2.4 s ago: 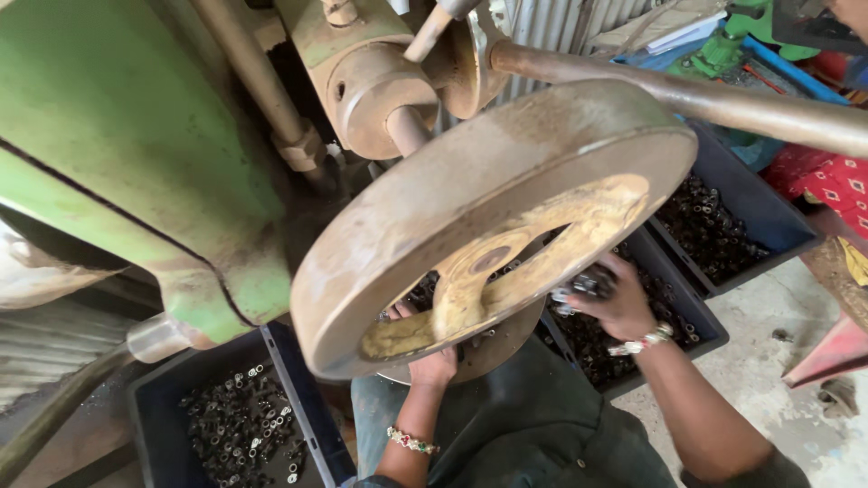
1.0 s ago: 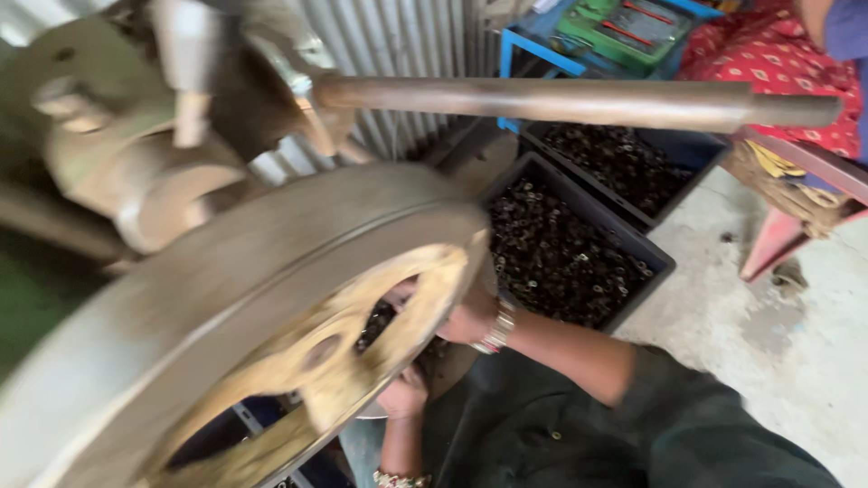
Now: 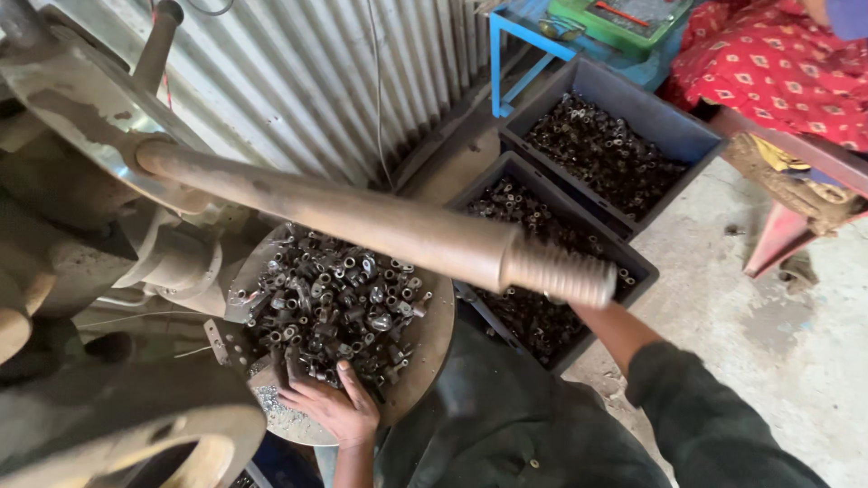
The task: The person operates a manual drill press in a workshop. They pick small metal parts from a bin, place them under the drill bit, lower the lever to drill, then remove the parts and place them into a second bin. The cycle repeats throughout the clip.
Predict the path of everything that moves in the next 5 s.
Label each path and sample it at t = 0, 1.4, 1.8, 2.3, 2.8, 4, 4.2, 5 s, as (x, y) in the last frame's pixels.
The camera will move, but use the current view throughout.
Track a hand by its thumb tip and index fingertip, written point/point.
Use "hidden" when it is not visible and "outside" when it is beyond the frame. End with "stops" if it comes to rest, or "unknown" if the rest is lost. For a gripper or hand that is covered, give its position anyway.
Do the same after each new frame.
handful of small dark metal parts: hidden (502, 209) (500, 214) (499, 222) (504, 228) (350, 268) hidden hidden
left hand: (347, 369)/(284, 382) (368, 354)/(306, 348) (367, 351)/(307, 343) (369, 350)/(306, 341) (368, 346)/(311, 333) (345, 354)/(290, 335) (344, 350)/(297, 329) (344, 346)/(298, 326)
right hand: (523, 292)/(516, 252) (489, 245)/(492, 194) (495, 244)/(491, 200) (501, 253)/(493, 207) (500, 247)/(496, 210) (351, 291)/(339, 255) (335, 321)/(323, 294) (208, 231)/(224, 233)

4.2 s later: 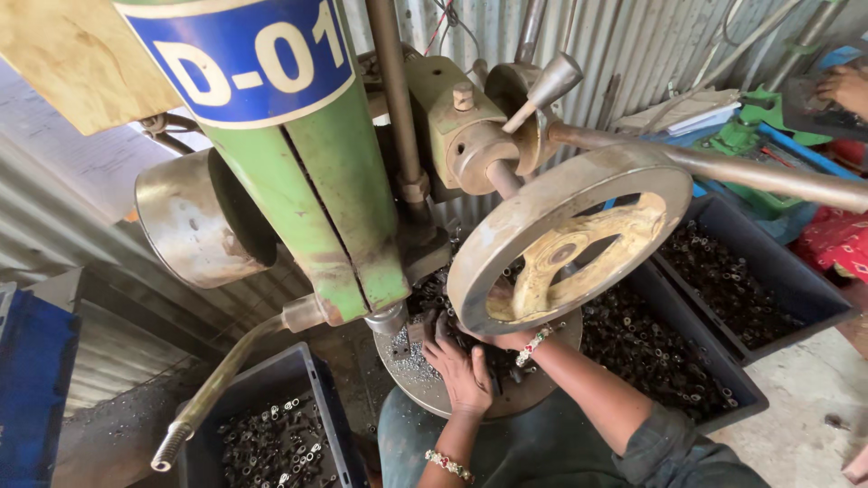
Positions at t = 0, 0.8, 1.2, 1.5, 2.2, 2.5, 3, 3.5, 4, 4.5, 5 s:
bent steel switch lever: (217, 380) (217, 380) (217, 380) (217, 380) (217, 380) (194, 374) (205, 308) (212, 265) stops
spoked drill press feed handle: (549, 133) (549, 133) (549, 133) (549, 133) (534, 207) (539, 212) (562, 234) (569, 238) (556, 127) (566, 120) (563, 121)
small metal eyelet part: hidden hidden hidden hidden hidden hidden hidden hidden (419, 346) (354, 353) (377, 345)
left hand: (478, 346)/(441, 316) (480, 342)/(442, 314) (479, 344)/(440, 316) (476, 343)/(438, 315) (414, 430)/(345, 397) outside (91, 234)/outside (421, 362)/(412, 360) (440, 356)/(425, 344) (353, 364)/(357, 360) (369, 338)/(375, 337)
right hand: (461, 326)/(461, 300) (412, 217)/(411, 224) (427, 219)/(439, 218) (427, 197)/(458, 206) (520, 240)/(522, 224) (517, 253)/(522, 215) (530, 260)/(533, 227) (536, 257)/(545, 232) (532, 271)/(544, 244) (585, 232)/(565, 229) (590, 232)/(563, 242)

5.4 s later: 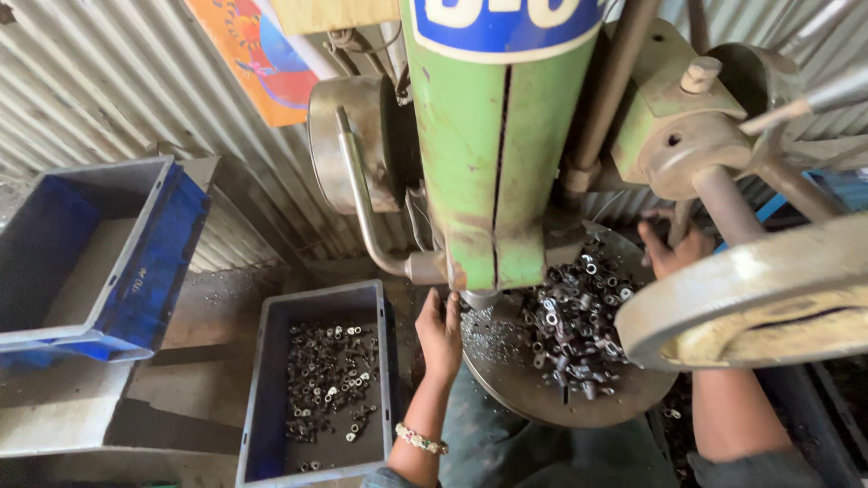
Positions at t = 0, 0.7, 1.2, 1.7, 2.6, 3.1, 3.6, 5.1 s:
spoked drill press feed handle: (681, 217) (705, 223) (767, 133) (785, 137) (778, 164) (701, 247) (751, 173) hidden
small metal eyelet part: (453, 298) (430, 310) (460, 299) hidden hidden hidden hidden hidden
left hand: (454, 295)/(449, 293) (420, 303)/(428, 312) (453, 290)/(460, 300) (458, 295)/(463, 298) (458, 293)/(464, 290) (460, 295)/(467, 303) (456, 289)/(468, 294) (462, 323)/(454, 320)
right hand: (662, 221)/(669, 216) (683, 272)/(691, 258) (685, 289)/(690, 273) (632, 184)/(647, 167) (648, 181)/(676, 160) (652, 245)/(666, 252) (626, 178)/(642, 166) (681, 300)/(689, 288)

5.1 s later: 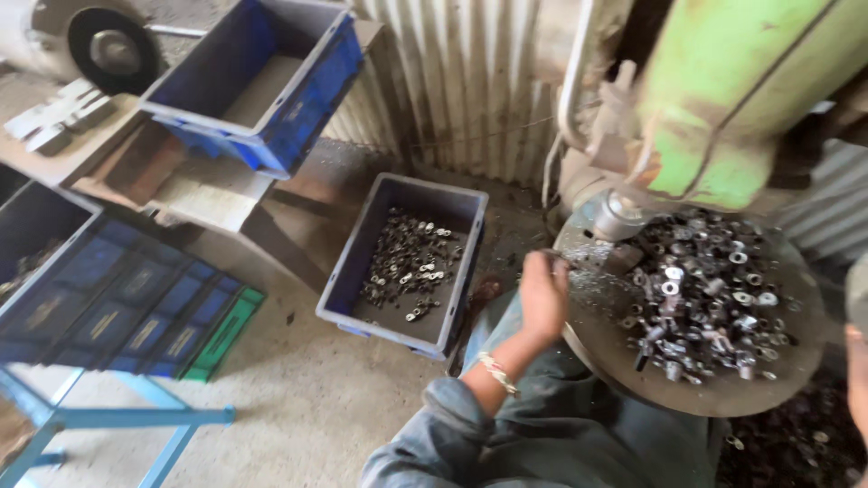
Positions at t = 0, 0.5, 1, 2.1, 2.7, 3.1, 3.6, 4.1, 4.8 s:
small metal eyelet part: (559, 263) (560, 238) (579, 241) (567, 240) (581, 236) (539, 233) hidden hidden hidden
small metal eyelet part: hidden hidden hidden hidden hidden hidden hidden (555, 277) (566, 242)
left hand: (562, 263)/(555, 258) (555, 232)/(555, 228) (574, 238)/(575, 239) (560, 223)/(548, 235) (583, 234)/(587, 241) (523, 227)/(528, 229) (626, 323)/(624, 306) (559, 267)/(552, 264) (569, 252)/(564, 237)
right hand: (828, 343)/(847, 335) (858, 341)/outside (852, 287)/outside (845, 356)/outside (862, 169)/(854, 177) (848, 292)/(838, 295) (844, 337)/outside (834, 334)/outside (819, 326)/outside

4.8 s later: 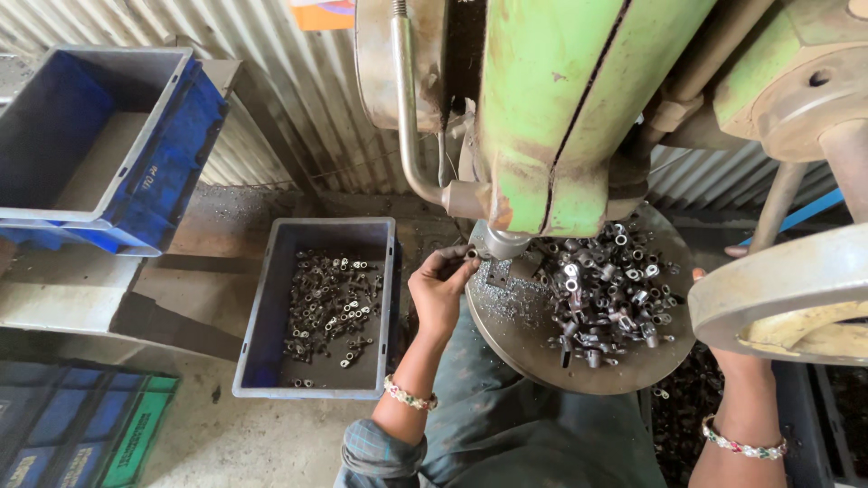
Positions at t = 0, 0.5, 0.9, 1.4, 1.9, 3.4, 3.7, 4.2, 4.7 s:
spoked drill press feed handle: (776, 206) (771, 234) (773, 223) (720, 153) (775, 181) (711, 144) (796, 210) (766, 242) (768, 250)
small metal eyelet part: (472, 253) (477, 254) (484, 256) (478, 249) (472, 242) (485, 232) (478, 253) (348, 252) hidden
left hand: (476, 263)/(469, 249) (467, 258)/(471, 245) (476, 255)/(481, 249) (475, 250)/(477, 247) (462, 234)/(463, 232) (486, 231)/(484, 241) (466, 244)/(467, 252) (321, 261)/(337, 258) (561, 364)/(547, 335)
right hand: (692, 281)/(728, 256) (695, 272)/(732, 259) (713, 242)/(723, 230) (697, 127)/(697, 130) (716, 296)/(739, 278) (698, 138)/(706, 137) (744, 272)/(727, 264) (703, 278)/(728, 265) (707, 277)/(729, 269)

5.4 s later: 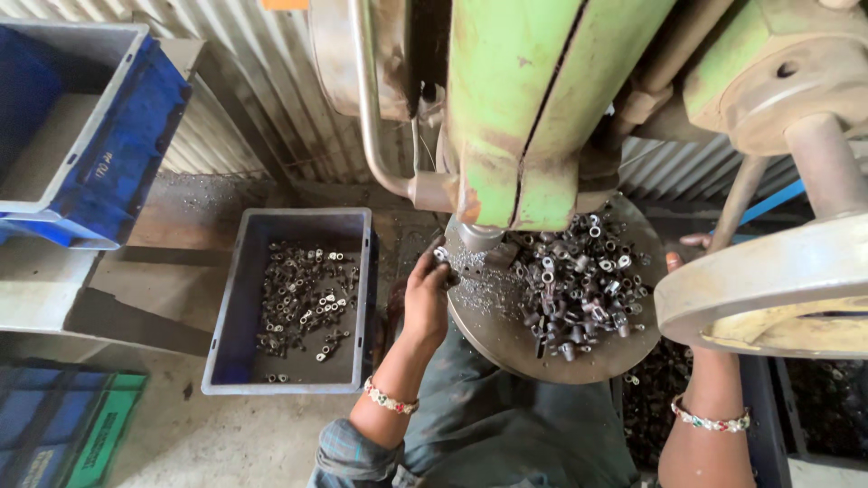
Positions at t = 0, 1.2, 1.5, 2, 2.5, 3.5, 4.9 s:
spoked drill press feed handle: (736, 203) (682, 132) (746, 198) (748, 194) (692, 148) hidden (705, 165)
small metal eyelet part: (442, 256) (456, 236) (433, 239) (454, 237) (450, 234) hidden hidden
left hand: (443, 263)/(441, 239) (455, 242)/(459, 239) (425, 233)/(427, 241) (449, 232)/(445, 244) (458, 231)/(461, 234) (529, 319)/(511, 301) (453, 242)/(453, 237)
right hand: (668, 255)/(686, 247) (665, 106)/(676, 101) (675, 252)/(688, 243) (695, 281)/(709, 257) (662, 123)/(682, 107) (690, 277)/(711, 270) (668, 164)/(675, 153)

